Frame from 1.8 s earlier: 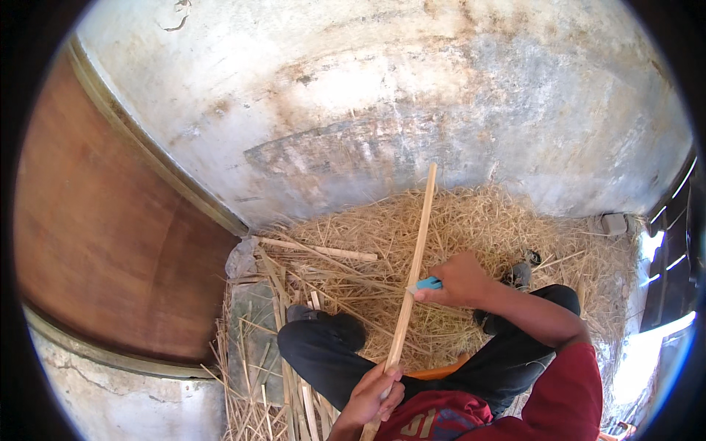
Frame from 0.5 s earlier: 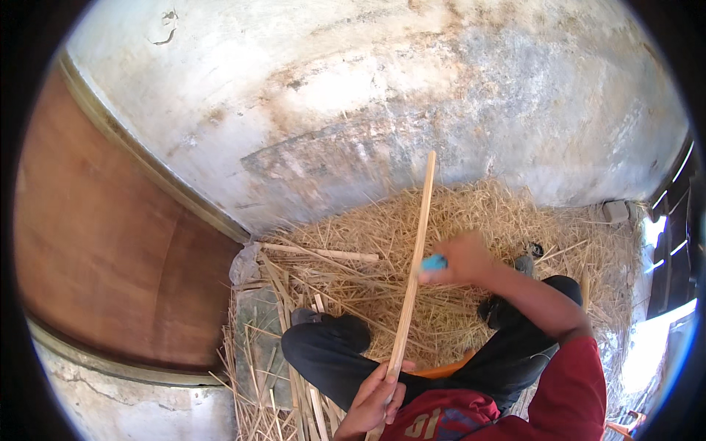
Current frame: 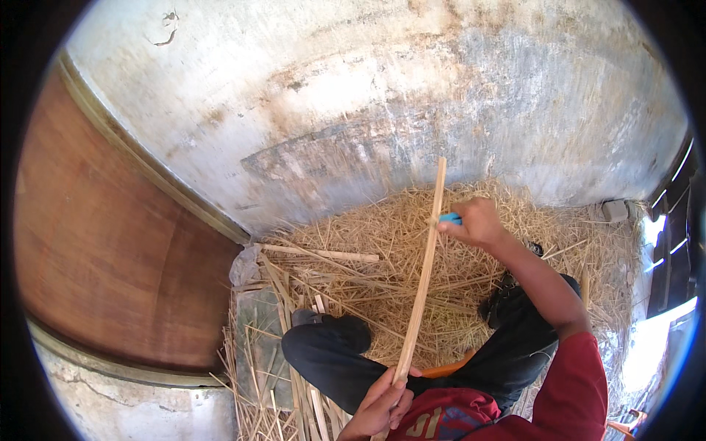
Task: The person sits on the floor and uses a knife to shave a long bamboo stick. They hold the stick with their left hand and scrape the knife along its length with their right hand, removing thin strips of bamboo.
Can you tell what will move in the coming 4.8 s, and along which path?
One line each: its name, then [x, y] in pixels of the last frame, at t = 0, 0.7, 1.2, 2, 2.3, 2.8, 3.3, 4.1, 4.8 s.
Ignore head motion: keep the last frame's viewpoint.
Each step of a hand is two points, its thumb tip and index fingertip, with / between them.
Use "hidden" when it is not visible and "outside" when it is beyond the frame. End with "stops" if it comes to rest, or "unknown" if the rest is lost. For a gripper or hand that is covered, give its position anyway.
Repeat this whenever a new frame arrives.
long bamboo stick: [420, 300] [398, 297] [413, 303] [404, 295] [421, 301] [417, 301] [429, 301] [415, 282] [412, 291]
blue utility knife: [450, 218] [429, 278] [437, 239] [436, 265] [449, 217] [440, 232] [464, 197] [434, 258] [439, 212]
left hand: [399, 379]/[416, 373] [383, 366]/[384, 341] [402, 383]/[394, 353] [391, 366]/[400, 344] [405, 373]/[410, 350] [405, 375]/[410, 355] [411, 382]/[410, 363] [397, 353]/[406, 340] [396, 363]/[413, 342]
right hand: [435, 229]/[463, 224] [422, 289]/[443, 270] [425, 255]/[450, 245] [430, 265]/[448, 258] [428, 239]/[451, 239] [430, 242]/[454, 242] [452, 202]/[475, 207] [428, 269]/[453, 255] [429, 219]/[452, 214]

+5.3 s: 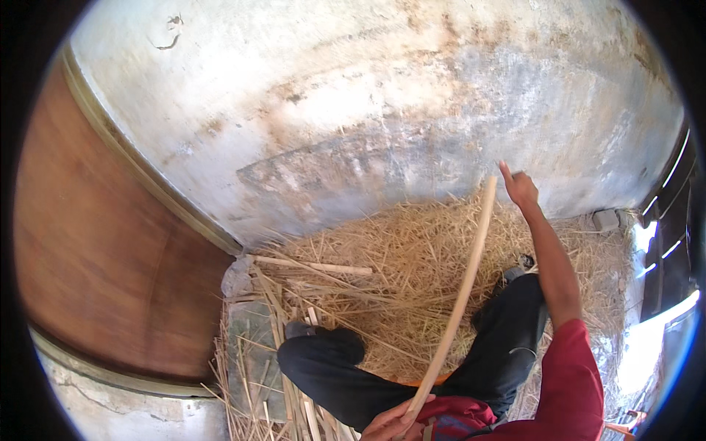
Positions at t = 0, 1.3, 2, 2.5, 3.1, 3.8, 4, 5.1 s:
long bamboo stick: [459, 309] [419, 316] [400, 306] [406, 306] [402, 314] [402, 313] [385, 312] [373, 261]
blue utility knife: hidden [453, 197] [422, 275] [425, 252] [425, 241] [438, 240] [441, 240] [442, 223]
left hand: [393, 389]/[407, 375] [404, 390]/[402, 363] [394, 382]/[385, 351] [409, 391]/[399, 365] [405, 391]/[392, 358] [399, 408]/[388, 381] [379, 377]/[374, 350] [376, 336]/[388, 335]
right hand: [496, 168]/[505, 191] [440, 194]/[464, 209] [414, 295]/[439, 271] [418, 259]/[444, 251] [416, 258]/[445, 244] [472, 184]/[487, 207] [426, 244]/[446, 249] [419, 233]/[423, 245]

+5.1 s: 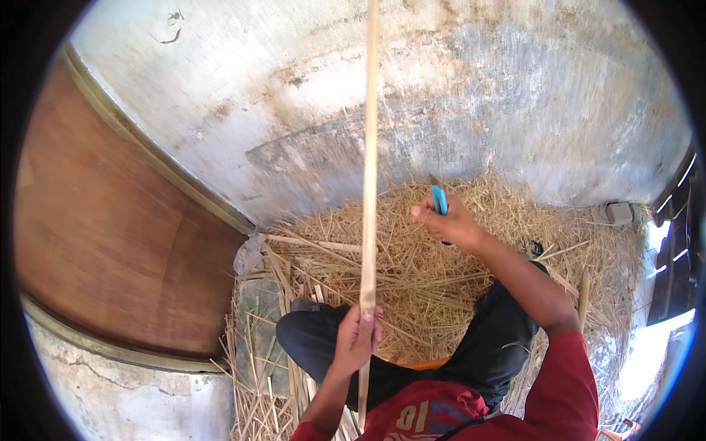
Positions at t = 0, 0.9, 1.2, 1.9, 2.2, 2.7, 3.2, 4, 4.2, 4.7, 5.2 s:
long bamboo stick: [368, 237] [291, 227] [322, 281] [438, 245] [447, 259] [444, 268] [424, 275] [327, 312] [308, 313] [271, 243] [264, 223]
blue utility knife: [439, 201] [420, 232] [422, 233] [483, 172] [486, 168] [472, 183] [459, 292] hidden hidden hidden hidden
machete with wooden handle: hidden hidden hidden hidden hidden hidden hidden hidden [521, 338] [525, 331] [538, 345]
left hand: [368, 312]/[381, 312] [360, 252]/[366, 241] [349, 260]/[348, 240] [394, 320]/[392, 307] [402, 345]/[418, 341] [389, 380]/[405, 372] [374, 389]/[382, 378] [256, 385]/[258, 377] [238, 368]/[236, 367] [233, 247]/[221, 250] [161, 212]/[152, 203]
right hand: [414, 210]/[420, 222] [400, 250]/[400, 227] [405, 243]/[410, 223] [461, 179]/[468, 183] [462, 175]/[469, 179] [454, 184]/[464, 165] [444, 300]/[455, 277] [502, 364]/[510, 364] [495, 373]/[498, 376] [497, 357]/[495, 362] [529, 367]/[529, 373]

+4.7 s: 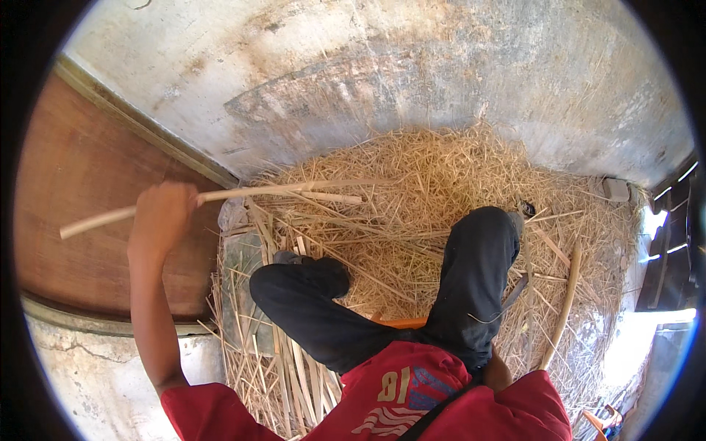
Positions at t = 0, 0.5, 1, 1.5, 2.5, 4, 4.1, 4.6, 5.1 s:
long bamboo stick: [237, 193] [225, 170] [272, 157] [231, 123] [217, 86] [250, 107] [242, 113] [262, 112] [273, 104]
machete with wooden handle: [513, 294] [526, 311] [541, 284] [564, 226] [411, 182] [339, 198] [325, 199] [313, 176] [356, 198]
left hand: [198, 200]/[186, 204] [120, 172]/[113, 165] [250, 130]/[246, 131] [210, 52]/[195, 36] outside [170, 19]/[191, 35] [167, 23]/[190, 40] [184, 4]/[206, 28] outside/[225, 13]
right hand: [483, 319]/[482, 324] [516, 333]/[515, 339] [514, 317]/[510, 317] [548, 282]/[547, 276] [395, 268]/[405, 245] [341, 255]/[347, 237] [328, 256]/[337, 234] [325, 251]/[332, 222] [346, 247]/[350, 239]

